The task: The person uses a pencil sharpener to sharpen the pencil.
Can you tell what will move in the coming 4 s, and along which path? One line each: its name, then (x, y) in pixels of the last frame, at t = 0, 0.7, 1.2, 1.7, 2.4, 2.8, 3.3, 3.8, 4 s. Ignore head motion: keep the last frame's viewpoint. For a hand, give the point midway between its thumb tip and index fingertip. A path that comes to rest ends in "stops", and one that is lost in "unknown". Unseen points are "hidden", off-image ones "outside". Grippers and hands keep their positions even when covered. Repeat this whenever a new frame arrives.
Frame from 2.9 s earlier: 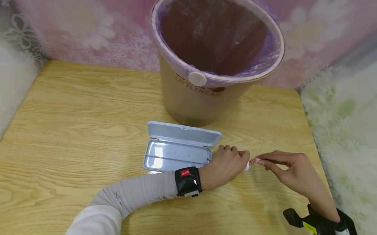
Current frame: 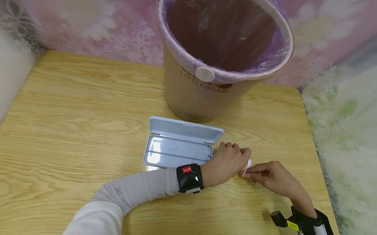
right hand: (249, 173) (262, 156) (248, 166) (263, 171) (252, 155) (258, 179) (258, 150) (254, 177) (262, 175)

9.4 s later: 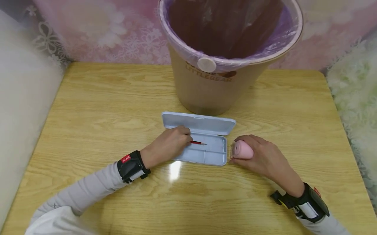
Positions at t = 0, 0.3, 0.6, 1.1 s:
left hand: (191, 144) (186, 143) (171, 152) (166, 158)
right hand: (236, 153) (233, 160) (221, 169) (220, 167)

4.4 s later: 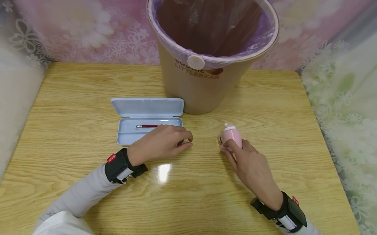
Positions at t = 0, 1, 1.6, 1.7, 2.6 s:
pink hand-crank pencil sharpener: (231, 137) (204, 149) (204, 151) (205, 151) (201, 153)
clear plastic shavings drawer: (221, 143) hidden hidden hidden (217, 154)
left hand: (193, 145) (209, 150) (211, 151) (212, 151) (210, 154)
right hand: (228, 151) (214, 156) (209, 153) (208, 153) (218, 155)

